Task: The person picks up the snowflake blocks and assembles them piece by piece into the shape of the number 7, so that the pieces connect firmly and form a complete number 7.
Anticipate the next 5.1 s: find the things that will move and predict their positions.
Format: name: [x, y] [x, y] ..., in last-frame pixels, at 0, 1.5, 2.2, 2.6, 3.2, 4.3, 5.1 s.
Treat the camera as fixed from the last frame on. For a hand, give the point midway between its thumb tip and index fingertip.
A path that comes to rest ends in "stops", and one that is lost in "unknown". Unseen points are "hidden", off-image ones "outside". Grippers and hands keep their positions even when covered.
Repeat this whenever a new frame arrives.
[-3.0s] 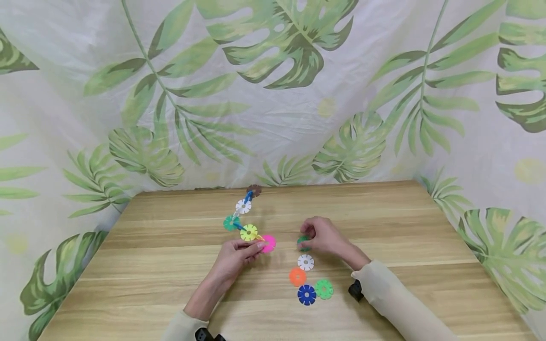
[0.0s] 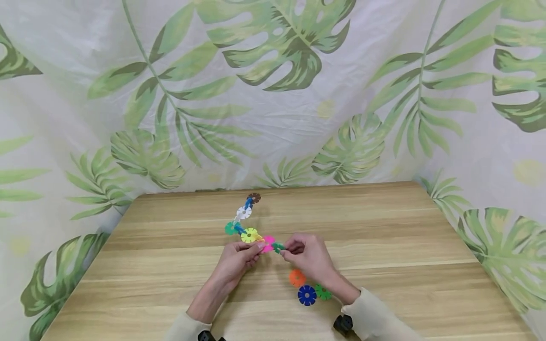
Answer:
white snowflake block: [305, 264] [305, 264] [304, 262] [305, 262] [304, 260] [287, 252] [283, 251]
right hand: [271, 252] [283, 254] [293, 261] [295, 261] [295, 255] [281, 250] [279, 248]

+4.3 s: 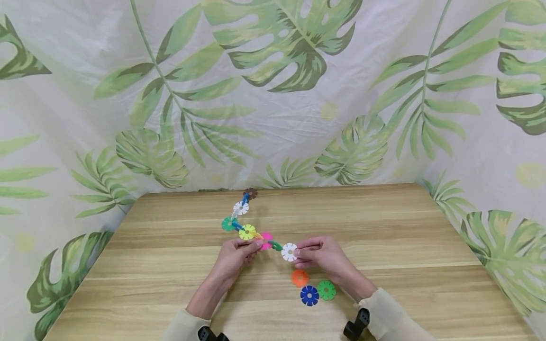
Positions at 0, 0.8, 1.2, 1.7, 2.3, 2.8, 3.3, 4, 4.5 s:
multicolored snowflake block chain: [247, 232] [246, 233] [244, 231] [246, 227] [246, 226] [241, 223] stops
dark green snowflake block: [276, 246] [276, 246] [273, 246] [275, 242] [272, 244] [267, 241] stops
white snowflake block: [290, 252] [286, 251] [281, 251] [284, 247] [280, 249] [275, 248] stops
orange snowflake block: [300, 278] [300, 278] [300, 278] [300, 278] [300, 278] [300, 278] [300, 277] [300, 275] [289, 262]
left hand: [252, 242] [253, 243] [249, 242] [255, 240] [266, 251] [260, 248] stops
right hand: [284, 250] [282, 248] [276, 249] [279, 246] [275, 249] [286, 268] [287, 276] [287, 275] [282, 262]

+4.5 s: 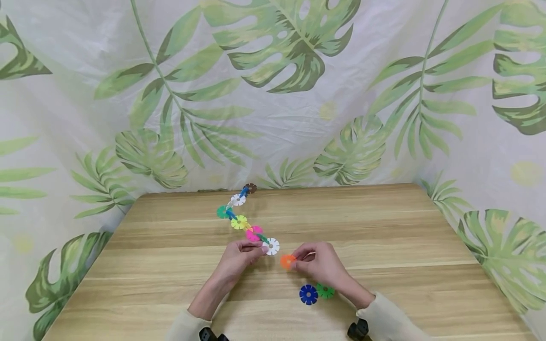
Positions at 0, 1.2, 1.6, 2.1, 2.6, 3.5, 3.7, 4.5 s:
orange snowflake block: [288, 261] [279, 252] stops
light green snowflake block: [325, 291] [325, 291] [325, 291] [325, 291] [323, 287] [315, 276] [304, 269] [292, 264]
right hand: [282, 262] [271, 256] [272, 256] [288, 268] [312, 287] [306, 270] [295, 265] [285, 260]

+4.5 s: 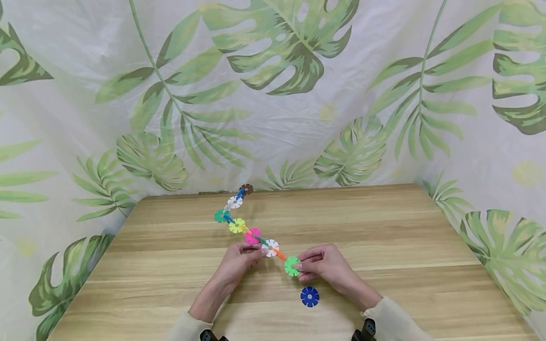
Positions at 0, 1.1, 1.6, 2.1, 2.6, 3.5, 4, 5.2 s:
multicolored snowflake block chain: [237, 225] [236, 225] [240, 226] [235, 225] [234, 226] [229, 224] stops
orange snowflake block: [280, 255] [278, 257] [280, 259] [276, 254] [276, 255] [273, 251] stops
light green snowflake block: [293, 266] [285, 265] [287, 266] [285, 262] [283, 262] [281, 259] [279, 255] [281, 253]
dark blue snowflake block: [310, 296] [310, 296] [310, 296] [310, 296] [308, 295] [306, 288] [299, 267] [291, 259]
right hand: [286, 262] [278, 261] [282, 263] [292, 278] [296, 293] [299, 287] [293, 270] [284, 264]

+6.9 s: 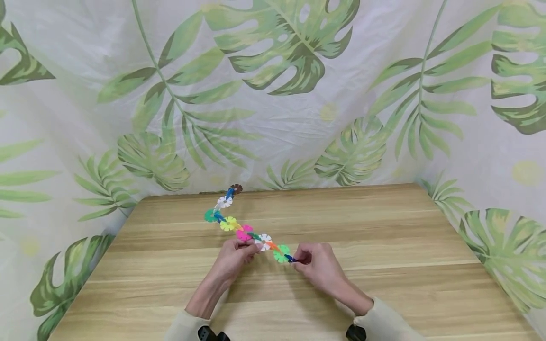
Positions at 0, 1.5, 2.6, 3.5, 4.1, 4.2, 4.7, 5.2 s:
multicolored snowflake block chain: [229, 224] [286, 232] [299, 238] [301, 242] [301, 248] [301, 246] [300, 233] [300, 231]
dark green snowflake block: [255, 237] [292, 263] [299, 263] [297, 271] [302, 280] [303, 280] [307, 262] [305, 259]
white snowflake block: [264, 242] [294, 275] [302, 276] [292, 282] [299, 293] [302, 292] [307, 273] [306, 268]
orange snowflake block: [273, 246] [297, 287] [300, 288] [295, 295] [302, 306] [303, 305] [311, 284] [309, 279]
light green snowflake block: [282, 254] [297, 303] [304, 304] [289, 310] [299, 322] [303, 322] [313, 298] [311, 291]
dark blue snowflake block: [290, 259] [299, 321] [304, 322] [289, 328] [302, 335] [306, 334] [318, 313] [315, 305]
left hand: [251, 246] [281, 272] [287, 274] [266, 220] [257, 214] [256, 215] stops
right hand: [283, 263] [285, 241] [286, 241] [288, 246] [290, 246] [290, 246] [296, 242] [297, 242]

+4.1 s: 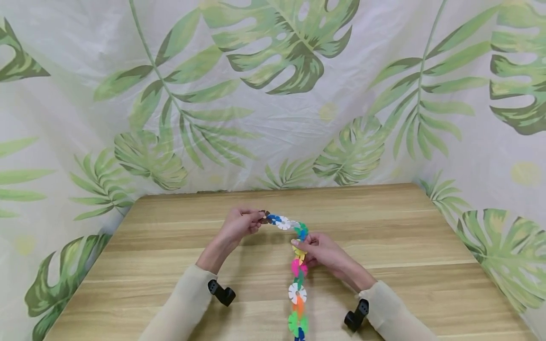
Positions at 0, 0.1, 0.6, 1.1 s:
multicolored snowflake block chain: [299, 248] [300, 246] [298, 233] [298, 230]
dark green snowflake block: [300, 280] [301, 280] [305, 262] [304, 259]
white snowflake block: [297, 293] [300, 292] [305, 273] [304, 268]
orange snowflake block: [299, 306] [301, 305] [309, 284] [307, 279]
light green snowflake block: [297, 322] [300, 322] [311, 297] [309, 291]
dark blue snowflake block: [299, 335] [304, 334] [316, 313] [313, 305]

